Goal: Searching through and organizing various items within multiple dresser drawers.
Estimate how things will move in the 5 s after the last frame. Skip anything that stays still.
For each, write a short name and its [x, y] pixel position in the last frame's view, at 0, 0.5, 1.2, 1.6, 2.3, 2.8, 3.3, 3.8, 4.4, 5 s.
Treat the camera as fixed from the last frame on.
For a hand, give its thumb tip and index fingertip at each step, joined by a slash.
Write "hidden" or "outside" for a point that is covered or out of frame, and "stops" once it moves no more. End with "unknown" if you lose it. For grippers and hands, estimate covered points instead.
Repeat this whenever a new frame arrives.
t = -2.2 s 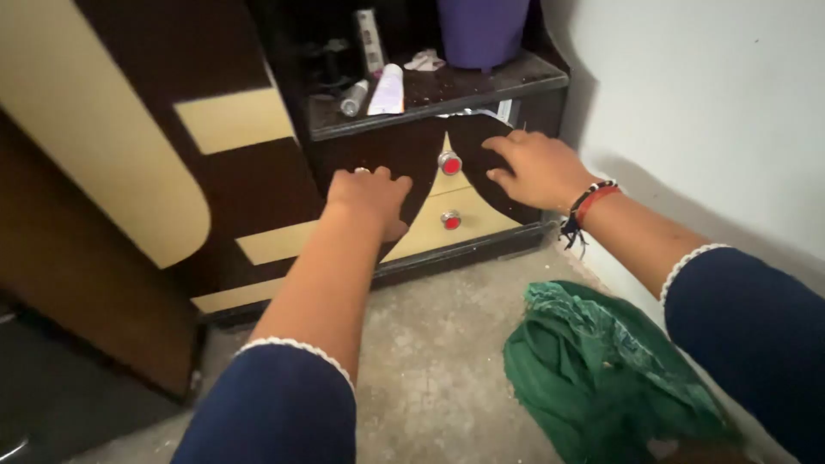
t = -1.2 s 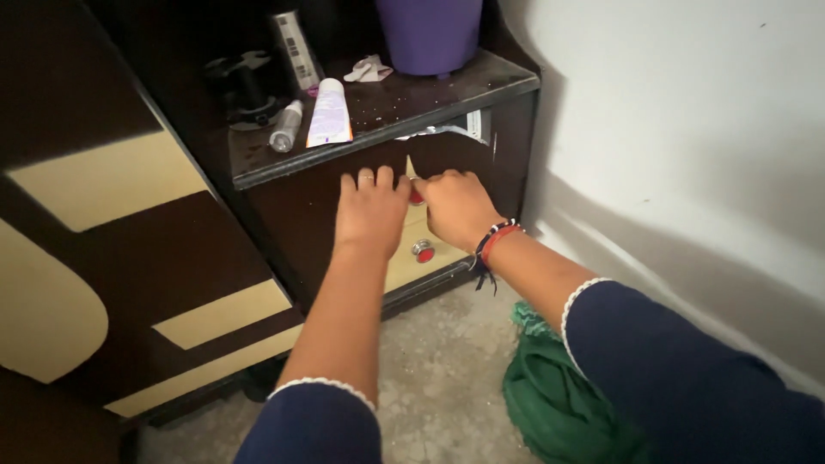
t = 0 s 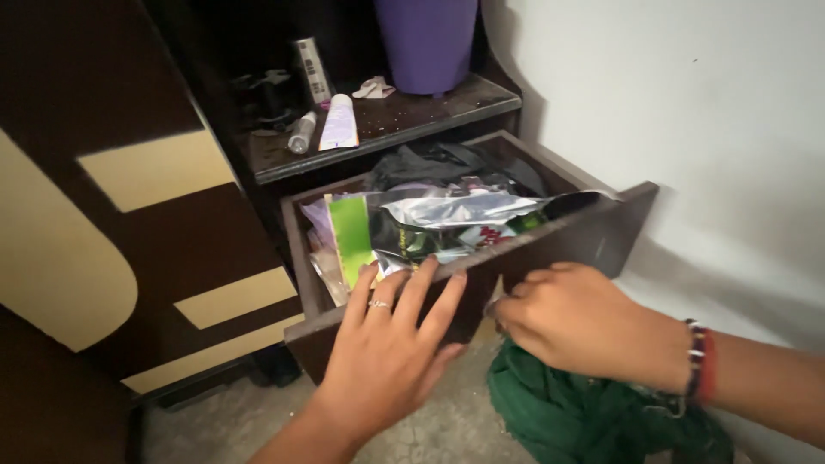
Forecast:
dark brown drawer with red knob: [470, 277] [443, 278] stops
black and green Mogra pouch: [451, 226] [422, 240] [430, 213] [388, 132] [156, 227] outside outside outside outside [202, 426]
left hand: [458, 349]/[457, 274] [368, 238]/[330, 200] [301, 173]/[303, 173] [235, 178]/[183, 170] [51, 236]/[57, 221] outside/[137, 454] outside outside outside [235, 454]/[199, 415]
right hand: [510, 332]/[513, 322] [475, 243]/[473, 163] [445, 178]/[465, 158] [408, 99]/[426, 68] [105, 107]/[148, 126] [174, 399]/[196, 402] [257, 449]/[282, 453] [284, 452]/[295, 426] outside [266, 452]/[223, 439]

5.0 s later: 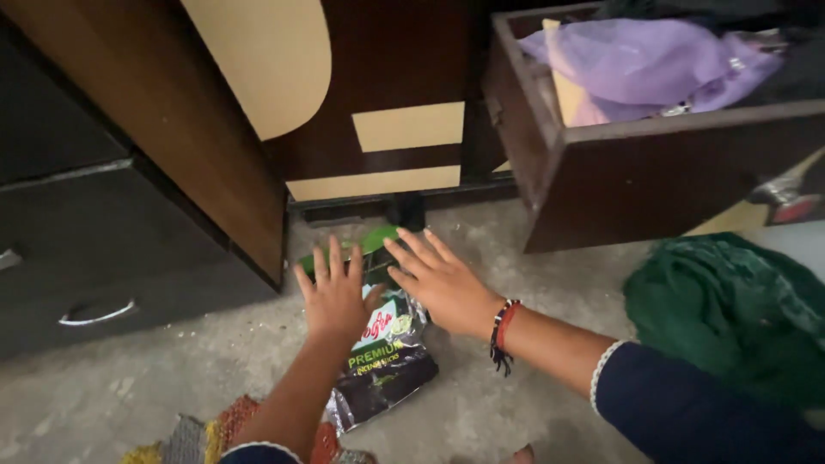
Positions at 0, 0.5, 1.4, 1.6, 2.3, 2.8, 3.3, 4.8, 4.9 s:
black plastic bag with lilac bag inside: [696, 54] [696, 54] [699, 75] [706, 82] [707, 70] [732, 61] [700, 75] [680, 29] [661, 19]
left hand: [384, 289]/[355, 243] [394, 189]/[387, 154] [649, 95]/[628, 27] [690, 48]/outside outside [757, 42]/outside [726, 0]/outside outside outside
right hand: [429, 293]/[392, 268] [476, 222]/[436, 183] [790, 51]/[778, 25] [824, 75]/[776, 46] outside outside [810, 47]/outside outside outside

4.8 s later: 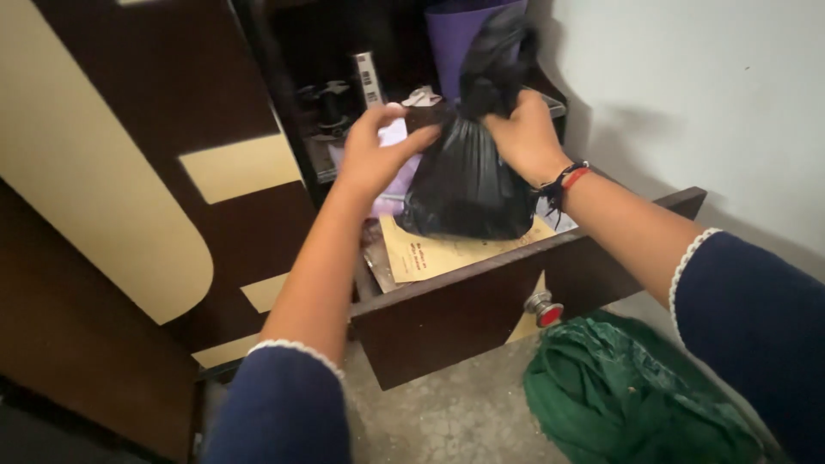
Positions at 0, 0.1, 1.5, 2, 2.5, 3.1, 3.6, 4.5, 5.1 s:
black plastic bag with lilac bag inside: [464, 174] [445, 171] [147, 460] outside outside outside outside outside outside
left hand: [429, 137]/[405, 110] [390, 163]/[347, 143] outside outside outside outside outside outside outside
right hand: [483, 117]/[486, 111] [463, 104]/[465, 98] [109, 395]/[110, 372] outside outside outside outside/[231, 463] outside outside/[264, 446]

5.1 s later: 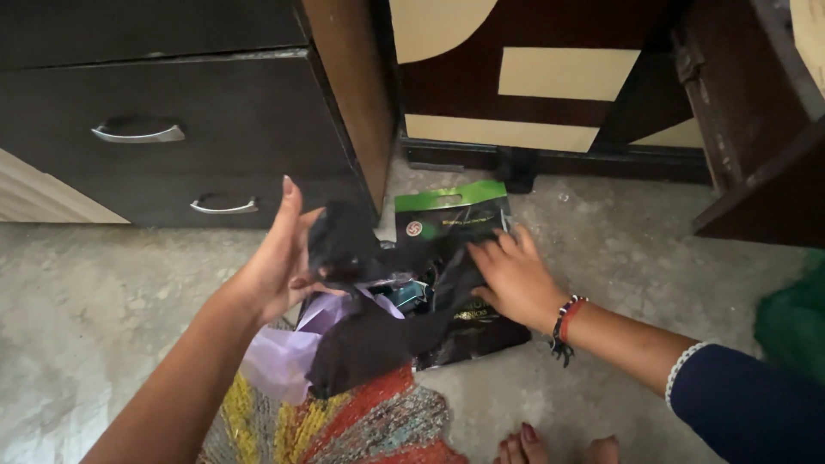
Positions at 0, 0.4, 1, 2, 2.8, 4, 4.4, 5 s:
black plastic bag with lilac bag inside: [374, 309] [384, 312] [405, 330] hidden hidden hidden hidden hidden
left hand: [282, 187]/[363, 218] [386, 248]/[388, 219] [445, 274]/[418, 258] [779, 17]/[759, 17] [806, 20]/[777, 33] outside outside outside
right hand: [477, 292]/[475, 242] [457, 288]/[441, 249] [490, 320]/[477, 300] outside outside outside outside outside

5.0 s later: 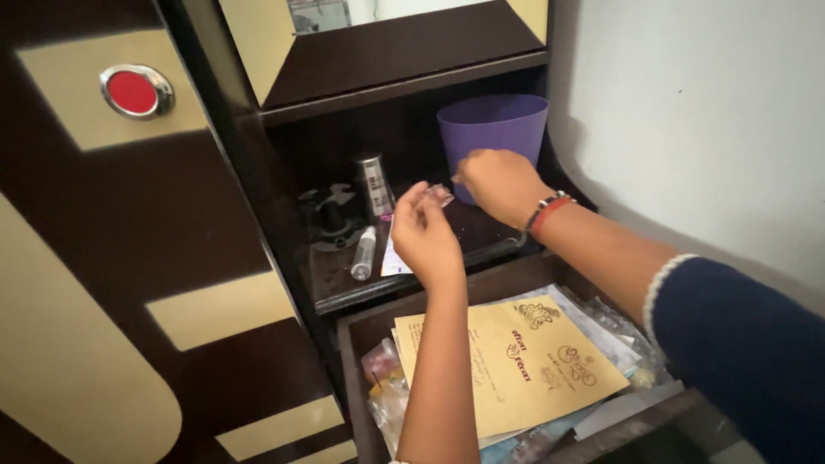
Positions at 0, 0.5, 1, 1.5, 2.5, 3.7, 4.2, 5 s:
purple plastic pot: [491, 139] [491, 139] [491, 139] [491, 139] [491, 139] [518, 164] [520, 154] [526, 157]
left hand: [436, 192]/[417, 182] [502, 199]/[504, 186] [478, 177]/[499, 175] [477, 188]/[483, 179] [472, 175]/[473, 171] [513, 127]/[499, 150] [514, 158]/[453, 156] [498, 166]/[499, 173]
right hand: [463, 184]/[471, 183] [503, 198]/[503, 195] [495, 198]/[481, 185] [496, 214]/[486, 207] [502, 154]/[498, 151] [538, 138]/[533, 132] [539, 173]/[537, 119] [547, 176]/[544, 131]

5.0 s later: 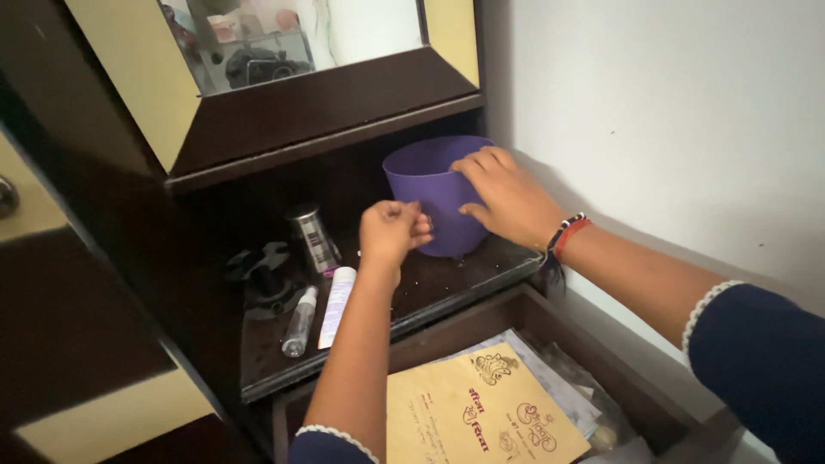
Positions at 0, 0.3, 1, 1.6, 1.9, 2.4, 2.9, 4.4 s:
purple plastic pot: [441, 196] [437, 198] [424, 195] [425, 209] [422, 208] [418, 197] stops
yellow printed card: [474, 412] [474, 412] [474, 412] [474, 412] [474, 412] [474, 412] [474, 412] [451, 432]
small silver can: [313, 240] [313, 240] [313, 240] [313, 240] [313, 240] [309, 246] [293, 251] [307, 241]
left hand: [417, 205]/[420, 211] [395, 153]/[394, 159] [414, 212]/[411, 198] [397, 115]/[405, 145] [307, 113]/[340, 128] [333, 230]/[310, 226] [315, 252]/[306, 239] [373, 409]/[339, 368]
right hand: [465, 214]/[455, 167] [460, 216]/[459, 189] [466, 227]/[458, 201] [464, 227]/[460, 197] [455, 222]/[455, 188] [434, 205]/[433, 178] [427, 203]/[418, 165] [474, 400]/[475, 348]

